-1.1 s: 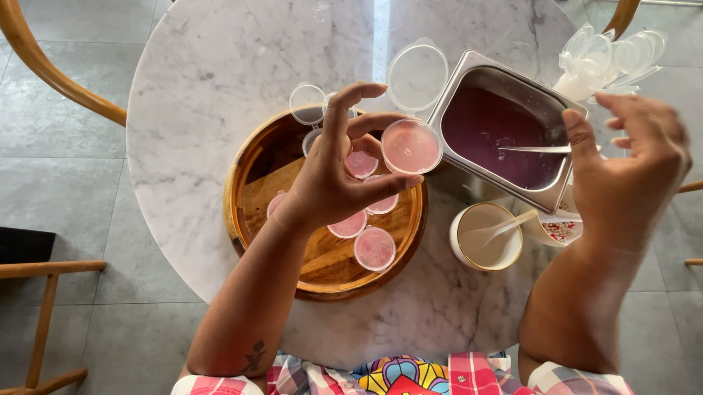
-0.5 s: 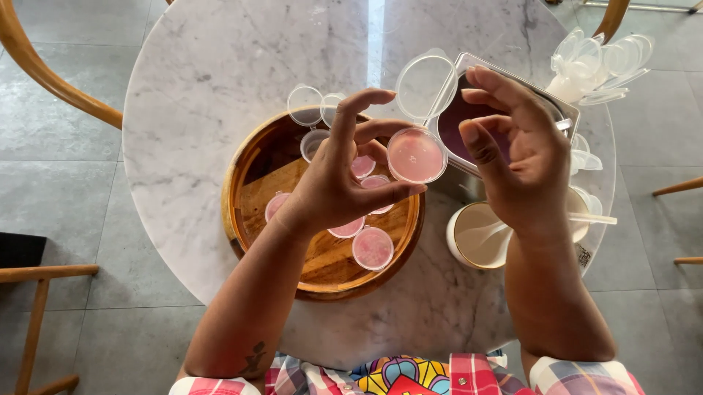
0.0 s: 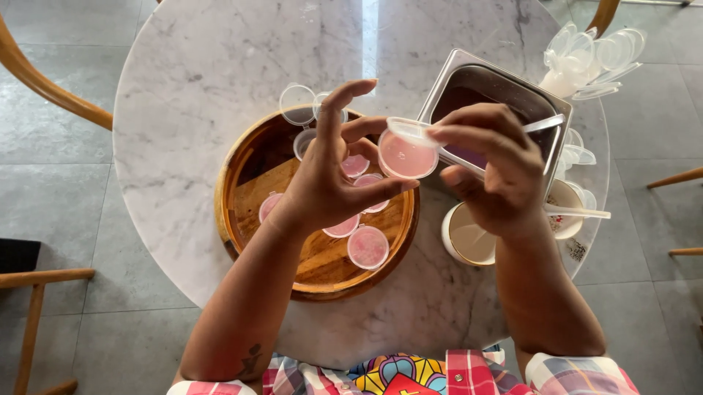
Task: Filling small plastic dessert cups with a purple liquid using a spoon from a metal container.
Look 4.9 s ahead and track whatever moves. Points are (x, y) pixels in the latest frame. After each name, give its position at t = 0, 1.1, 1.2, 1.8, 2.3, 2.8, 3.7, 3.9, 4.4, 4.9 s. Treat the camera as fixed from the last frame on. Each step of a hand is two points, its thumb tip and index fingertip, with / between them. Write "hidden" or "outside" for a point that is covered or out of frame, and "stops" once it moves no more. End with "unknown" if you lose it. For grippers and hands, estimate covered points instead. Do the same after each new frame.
small plastic cup of pink dessert with hinged lid: (408, 153) (424, 160) (431, 161) (441, 181) (440, 184) (440, 188) (442, 191) (442, 192) (443, 192) (432, 203)
left hand: (411, 189)/(371, 94) (417, 210)/(406, 126) (419, 211)/(424, 137) (408, 186)/(438, 176) (398, 190)/(436, 184) (398, 201)/(435, 191) (401, 221)/(433, 196) (397, 215)/(430, 197) (404, 190)/(426, 178) (389, 193)/(416, 180)
right hand: (448, 173)/(434, 133) (432, 175)/(418, 160) (439, 171)/(429, 159) (451, 196)/(441, 179) (448, 196)/(440, 184) (450, 206)/(444, 193) (447, 213)/(444, 217) (448, 214)/(443, 216) (450, 213)/(438, 213) (440, 222)/(433, 223)

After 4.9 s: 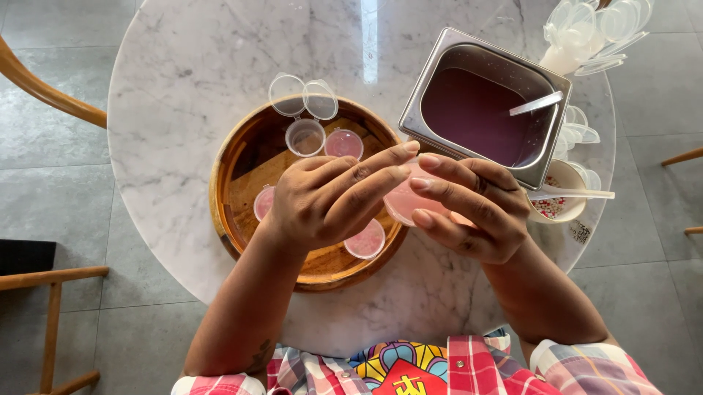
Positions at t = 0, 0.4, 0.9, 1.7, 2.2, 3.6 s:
small plastic cup of pink dessert with hinged lid: (416, 191) (419, 193) (423, 195) (385, 203) (257, 164) (268, 170)
left hand: (371, 183)/(399, 168) (390, 183)/(389, 186) (377, 180)/(382, 203) (383, 237)/(415, 177) (258, 186)/(266, 140) (292, 190)/(310, 151)
right hand: (427, 211)/(418, 211) (433, 210)/(420, 211) (422, 215)/(414, 221) (384, 202)/(433, 192) (410, 173)/(407, 160) (412, 180)/(413, 162)

